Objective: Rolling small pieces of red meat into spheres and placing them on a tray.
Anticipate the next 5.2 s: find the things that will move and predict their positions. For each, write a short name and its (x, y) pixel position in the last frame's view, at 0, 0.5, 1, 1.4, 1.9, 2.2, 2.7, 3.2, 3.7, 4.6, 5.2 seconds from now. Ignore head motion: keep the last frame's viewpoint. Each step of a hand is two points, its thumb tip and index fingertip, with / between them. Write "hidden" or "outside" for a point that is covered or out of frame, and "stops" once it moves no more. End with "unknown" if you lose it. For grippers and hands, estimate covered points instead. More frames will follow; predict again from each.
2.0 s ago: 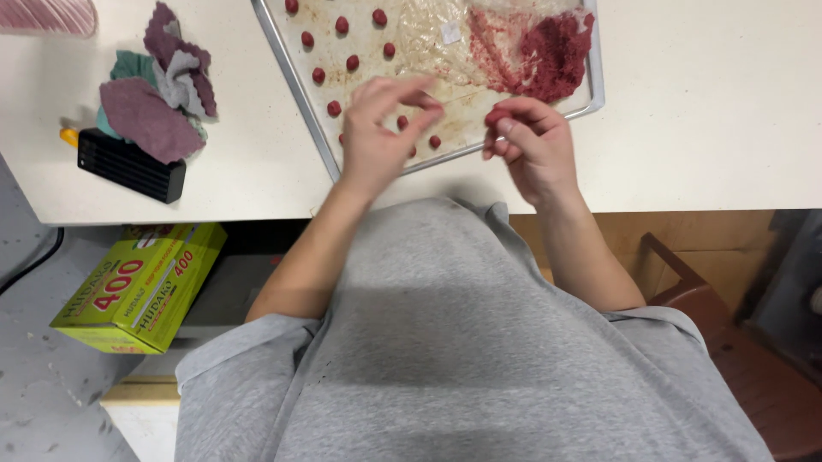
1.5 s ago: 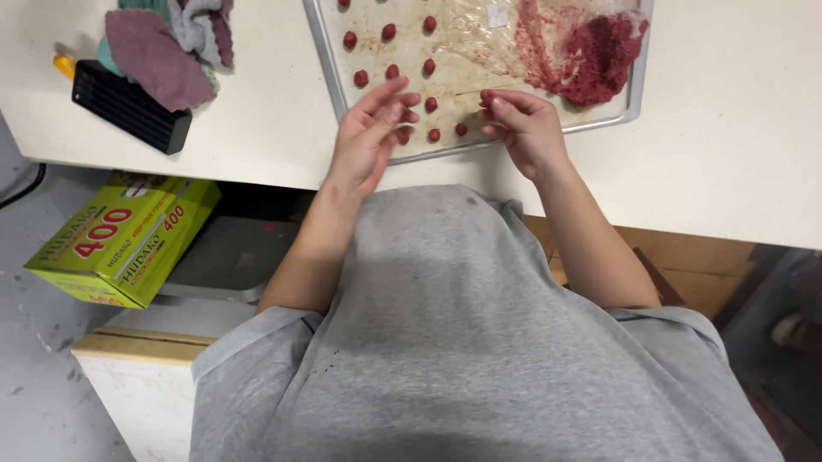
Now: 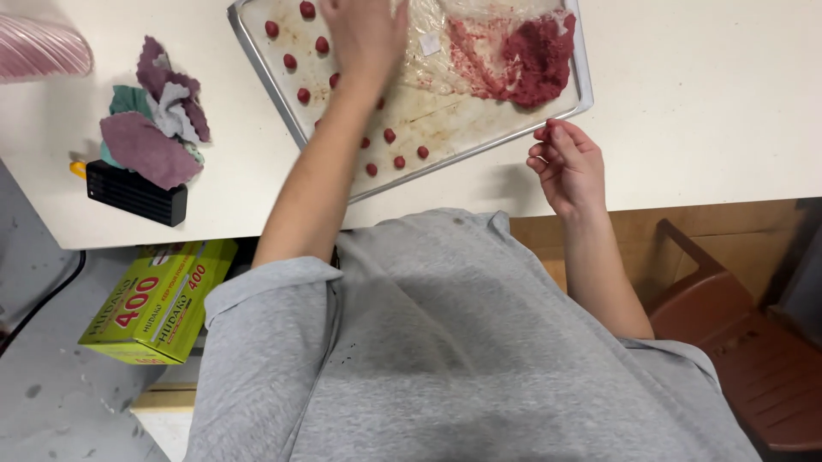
red meat ball: (548, 127) (546, 128) (532, 108) (446, 147) (429, 187) (435, 176) (445, 159) (422, 133) (416, 130) hidden hidden
right hand: (559, 129)/(550, 124) (556, 129)/(546, 125) (552, 109)/(529, 103) (450, 154)/(451, 137) (440, 204)/(442, 183) (443, 199)/(443, 194) (452, 174)/(451, 160) (533, 81)/(532, 73) (550, 64)/(549, 60) (442, 278)/(410, 150) (448, 313)/(410, 191)

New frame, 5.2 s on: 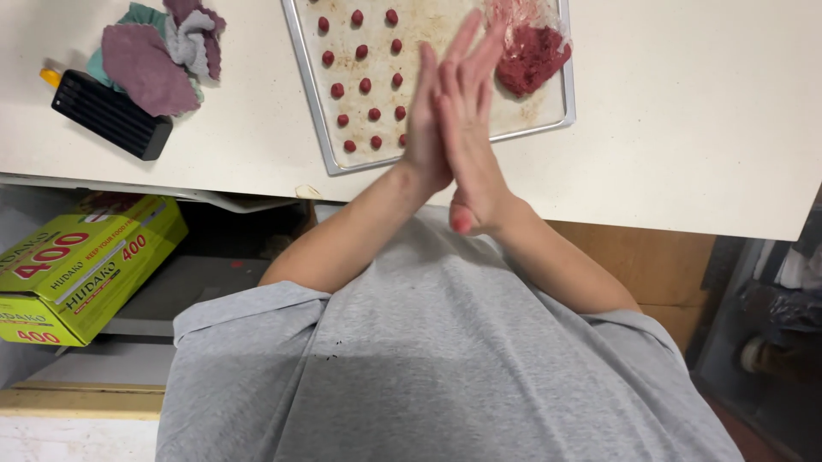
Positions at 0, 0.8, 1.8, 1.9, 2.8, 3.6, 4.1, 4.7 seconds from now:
red meat ball: hidden hidden (469, 126) (468, 119) (430, 111) (432, 112) (432, 112) (438, 123)
left hand: (422, 57)/(479, 16) (439, 69)/(485, 36) (405, 83)/(446, 53) (360, 78)/(397, 50) (289, 108)/(327, 79) (279, 108)/(320, 79) (276, 107)/(318, 79) (415, 111)/(429, 105)
right hand: (472, 215)/(464, 85) (479, 197)/(456, 69) (466, 134)/(475, 116) (464, 131)/(474, 112) (438, 119)/(436, 95) (435, 146)/(437, 127) (441, 131)/(447, 115) (436, 131)/(444, 110)

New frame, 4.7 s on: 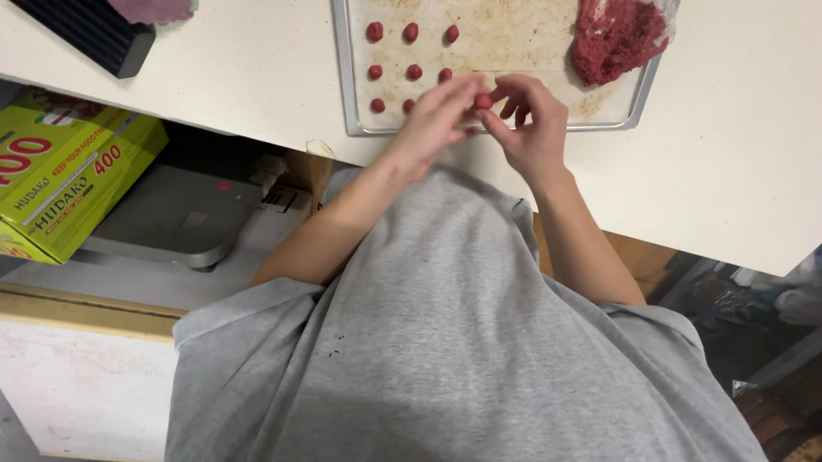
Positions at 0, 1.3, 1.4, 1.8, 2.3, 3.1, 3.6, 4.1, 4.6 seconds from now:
left hand: (461, 83)/(476, 74) (466, 86)/(489, 87) (465, 86)/(488, 88) (468, 81)/(494, 82) (462, 86)/(490, 88) (441, 76)/(495, 56) (376, 49)/(460, 32) (350, 1)/outside outside
right hand: (479, 110)/(495, 86) (624, 70)/(638, 60) (627, 74)/(653, 60) (642, 70)/(663, 69) (631, 75)/(623, 64) (438, 174)/(458, 53) (409, 148)/(453, 40) (347, 202)/(388, 82) (360, 152)/(399, 32)

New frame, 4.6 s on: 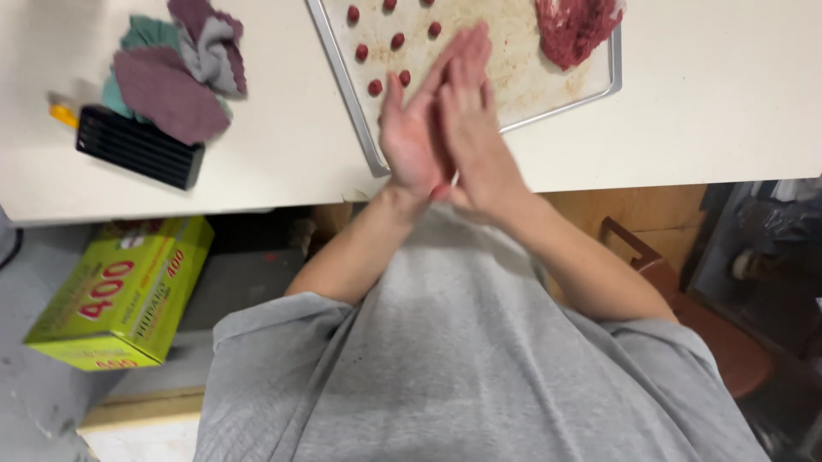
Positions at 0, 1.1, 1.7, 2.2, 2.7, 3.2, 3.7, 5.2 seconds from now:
left hand: (385, 73)/(460, 35) (342, 95)/(386, 69) (340, 97)/(381, 70) (344, 97)/(384, 71) (350, 95)/(388, 71) (345, 96)/(384, 72) (353, 94)/(391, 71) (470, 98)/(533, 90)
right hand: (433, 201)/(444, 95) (493, 102)/(492, 80) (491, 110)/(490, 81) (511, 114)/(515, 95) (605, 51)/(602, 29) (569, 35)/(566, 31) (593, 71)/(593, 54) (501, 169)/(506, 151)

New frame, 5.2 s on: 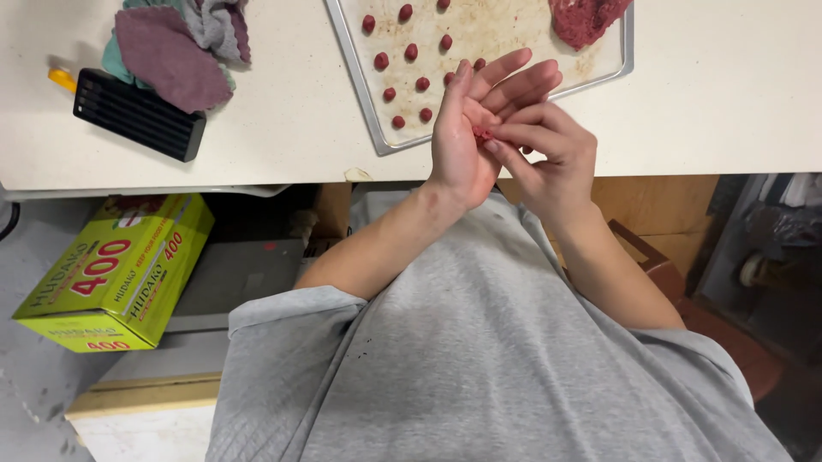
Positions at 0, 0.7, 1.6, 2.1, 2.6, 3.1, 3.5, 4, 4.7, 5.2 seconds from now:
red meat ball: (483, 135) hidden hidden (527, 86) (477, 86) (471, 85) (481, 84) (484, 78) (496, 75) (490, 72)
left hand: (461, 65)/(528, 59) (461, 29)/(540, 5) (510, 36)/outside outside outside outside outside outside outside outside
right hand: (492, 142)/(497, 122) (501, 214)/(504, 110) (593, 206)/(577, 114) (543, 161)/(539, 92) (485, 109)/outside (492, 113)/(477, 38) (499, 87)/outside (488, 80)/outside (537, 63)/(510, 16) (512, 78)/outside

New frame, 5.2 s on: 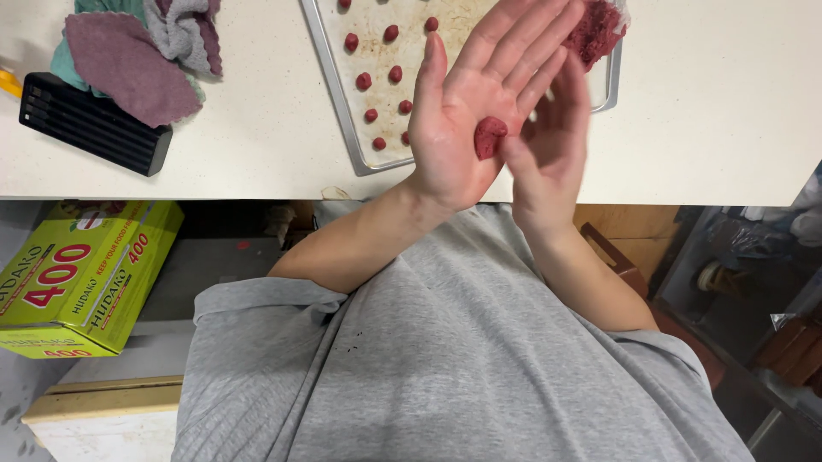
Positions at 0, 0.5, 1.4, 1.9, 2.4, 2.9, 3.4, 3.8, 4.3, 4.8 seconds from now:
red meat ball: (489, 137) hidden hidden (487, 128) (469, 144) (471, 137) (473, 129) (468, 137) (489, 116) (467, 117)
left hand: (428, 43)/(519, 19) (433, 54)/(494, 10) (424, 58)/(481, 19) (428, 63)/(496, 28) (424, 53)/(485, 12) (407, 53)/(479, 15) (391, 36)/(473, 4) (405, 22)/(483, 4) (426, 55)/(464, 41) (456, 63)/(504, 71)
right hand: (510, 143)/(568, 63) (483, 238)/(478, 108) (463, 248)/(476, 141) (480, 215)/(496, 105) (478, 226)/(487, 124) (474, 214)/(469, 120) (478, 183)/(483, 111) (458, 158)/(475, 111) (481, 124)/(491, 102) (472, 150)/(483, 114)

